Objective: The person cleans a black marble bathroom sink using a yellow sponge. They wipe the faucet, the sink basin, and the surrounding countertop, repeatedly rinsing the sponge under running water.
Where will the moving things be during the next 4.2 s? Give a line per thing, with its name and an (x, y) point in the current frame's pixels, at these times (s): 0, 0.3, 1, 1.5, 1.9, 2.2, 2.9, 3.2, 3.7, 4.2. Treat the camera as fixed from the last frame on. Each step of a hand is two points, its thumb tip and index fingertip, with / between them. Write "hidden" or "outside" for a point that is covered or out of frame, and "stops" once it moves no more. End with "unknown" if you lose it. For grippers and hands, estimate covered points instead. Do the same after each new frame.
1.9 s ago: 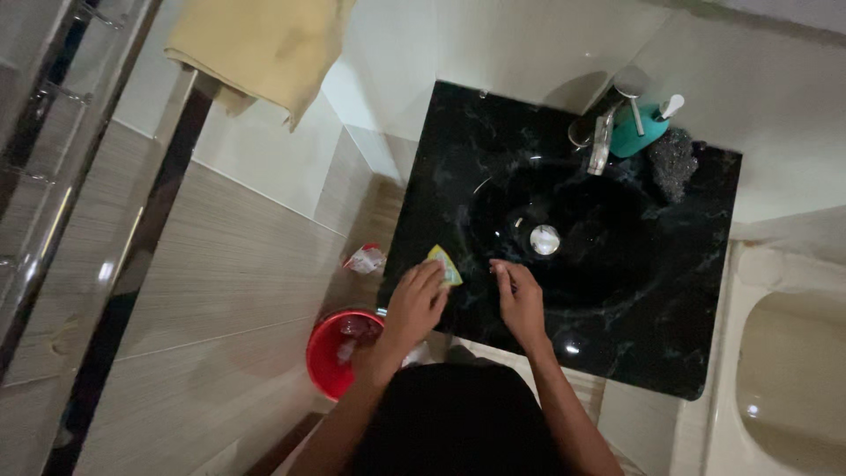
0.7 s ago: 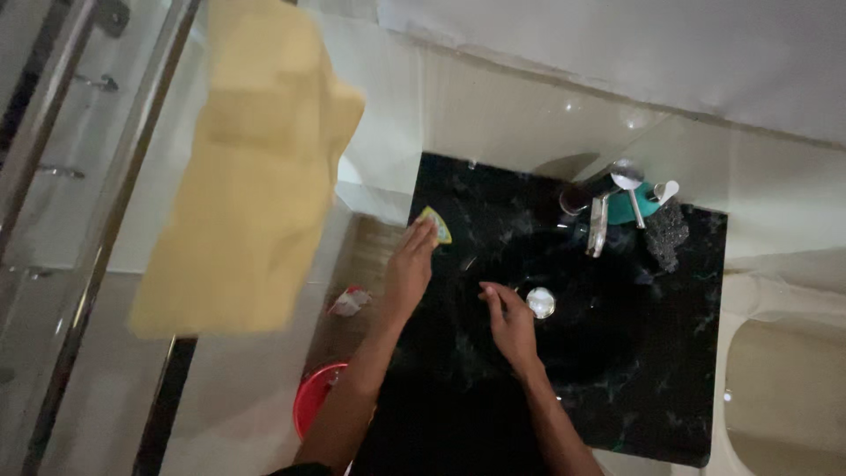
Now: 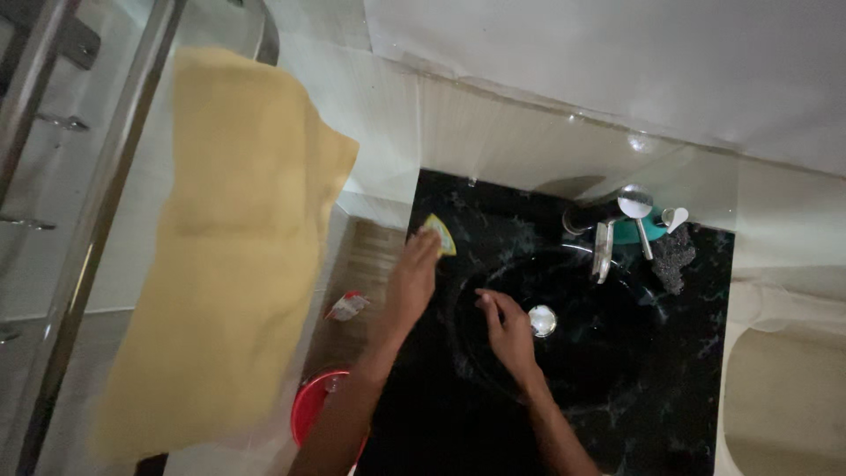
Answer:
yellow sponge: (438, 237) (450, 211) (433, 276) (432, 377) (455, 422) (439, 410) (418, 393) (463, 420) (455, 399) (481, 416)
left hand: (432, 257)/(437, 239) (444, 230)/(448, 209) (433, 294)/(434, 277) (431, 395)/(431, 377) (440, 445)/(451, 423) (440, 429)/(443, 413) (412, 417)/(417, 396) (458, 436)/(465, 420) (450, 415)/(455, 397) (473, 432)/(479, 416)
right hand: (486, 296)/(480, 290) (488, 297)/(483, 291) (500, 347)/(494, 335) (516, 447)/(508, 430) outside/(516, 470) outside/(525, 473) outside/(488, 459) outside/(483, 456) outside/(483, 469) outside

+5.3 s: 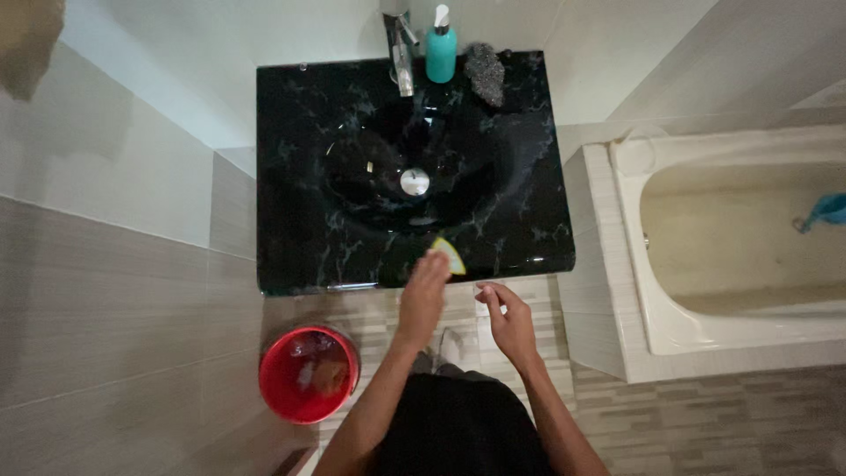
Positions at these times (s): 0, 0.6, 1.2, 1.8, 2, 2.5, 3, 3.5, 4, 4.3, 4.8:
yellow sponge: (446, 258) (444, 234) (512, 213) (551, 199) (555, 217) (540, 198) (541, 143) (536, 77) (543, 61) (542, 106) (515, 200)
left hand: (441, 274)/(446, 256) (438, 253)/(445, 235) (509, 233)/(517, 214) (553, 217)/(554, 200) (557, 233)/(556, 218) (512, 192)/(511, 187) (509, 153)/(507, 149) (507, 131)/(506, 128) (502, 129)/(501, 125) (505, 139)/(504, 135) (487, 190)/(481, 185)
right hand: (487, 288)/(480, 283) (497, 268)/(492, 263) (547, 245)/(538, 241) (583, 232)/(573, 229) (583, 227)/(576, 220) (538, 218)/(543, 188) (540, 164)/(539, 136) (541, 97)/(538, 69) (545, 82)/(542, 56) (548, 128)/(541, 102) (519, 220)/(509, 195)

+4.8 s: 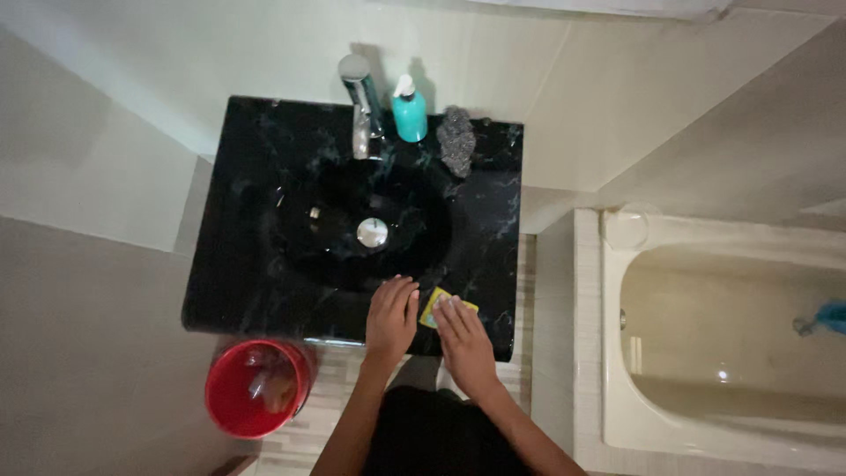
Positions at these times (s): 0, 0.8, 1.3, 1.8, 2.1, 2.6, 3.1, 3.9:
yellow sponge: (444, 309) (371, 281) (372, 247) (374, 192) (368, 183) stops
chrome faucet handle: (356, 71) (356, 71) (356, 71) (365, 82) (374, 88) (386, 96) stops
left hand: (416, 293)/(414, 284) (337, 279)/(339, 274) (319, 217)/(322, 205) (359, 110)/(350, 70) (362, 99)/(358, 65) (340, 131)/(332, 122) (357, 171)/(365, 176) (369, 172)/(368, 171)
right hand: (445, 330)/(437, 304) (375, 285)/(378, 280) (384, 235)/(380, 236) (379, 190)/(378, 184) (378, 177)/(371, 172) (372, 175)/(371, 169) (385, 183)/(382, 180) (392, 170)/(387, 173)

